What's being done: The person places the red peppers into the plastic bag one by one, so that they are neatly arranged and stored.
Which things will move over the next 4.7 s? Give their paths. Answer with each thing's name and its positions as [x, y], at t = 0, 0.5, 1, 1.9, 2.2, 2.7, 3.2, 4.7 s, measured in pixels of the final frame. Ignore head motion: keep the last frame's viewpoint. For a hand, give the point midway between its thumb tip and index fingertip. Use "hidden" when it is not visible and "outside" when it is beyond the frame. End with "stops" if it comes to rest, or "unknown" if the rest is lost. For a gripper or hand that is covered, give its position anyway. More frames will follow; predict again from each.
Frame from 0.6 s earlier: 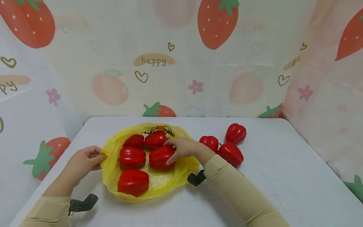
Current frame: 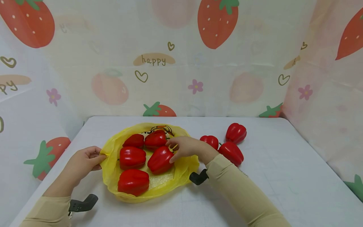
right hand: [166, 151] [169, 146] [177, 137] [206, 131] [216, 134] [225, 142] [227, 147] [231, 145]

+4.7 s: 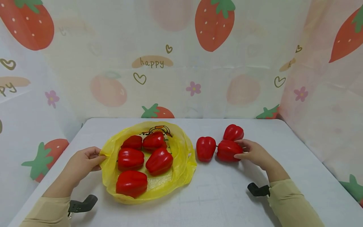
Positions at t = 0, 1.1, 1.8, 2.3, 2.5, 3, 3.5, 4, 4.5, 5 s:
red bell pepper: [229, 151] [234, 134] [210, 127] [184, 134] [175, 139] [165, 152] [162, 165] [162, 166] [162, 168] [158, 169]
right hand: [228, 146] [233, 131] [210, 124] [186, 130] [178, 135] [168, 146] [165, 156] [165, 157] [164, 159] [161, 160]

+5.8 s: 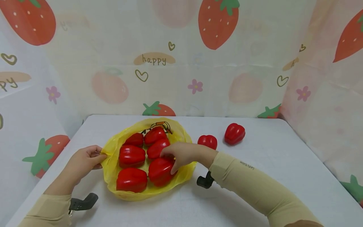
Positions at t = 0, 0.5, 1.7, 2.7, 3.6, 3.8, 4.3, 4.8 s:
right hand: [164, 163] [168, 159] [195, 133] [205, 136] [210, 142] stops

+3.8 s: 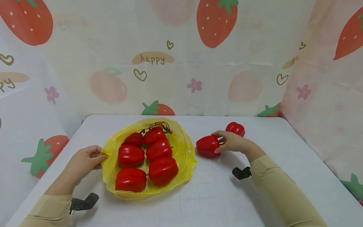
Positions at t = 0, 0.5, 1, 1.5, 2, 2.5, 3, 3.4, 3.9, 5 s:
red bell pepper: [208, 146] [207, 146] [207, 147] [208, 137] [197, 130] [177, 132] [162, 133] [156, 136] [151, 137] [147, 139]
right hand: [208, 141] [208, 141] [208, 142] [209, 133] [199, 127] [180, 128] [166, 128] [158, 132] [153, 131] [153, 131]

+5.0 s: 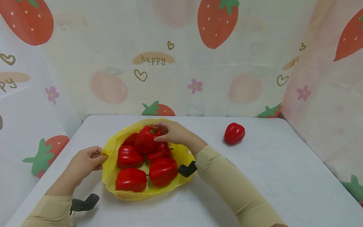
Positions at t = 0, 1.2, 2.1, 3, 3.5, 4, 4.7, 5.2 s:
red bell pepper: [234, 134] [234, 134] [235, 133] [234, 136] [234, 135] [234, 136] [229, 128] [213, 124]
right hand: [153, 132] [196, 117] [229, 121] [231, 127] [229, 129] [230, 131] [226, 124] [211, 120]

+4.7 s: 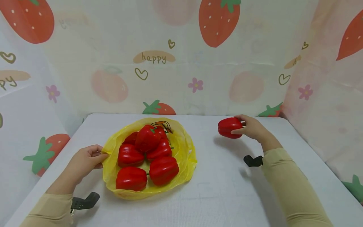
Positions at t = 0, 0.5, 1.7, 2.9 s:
red bell pepper: [230, 127] [214, 123] [158, 145] [148, 157]
right hand: [227, 123] [212, 119] [160, 138] [149, 150]

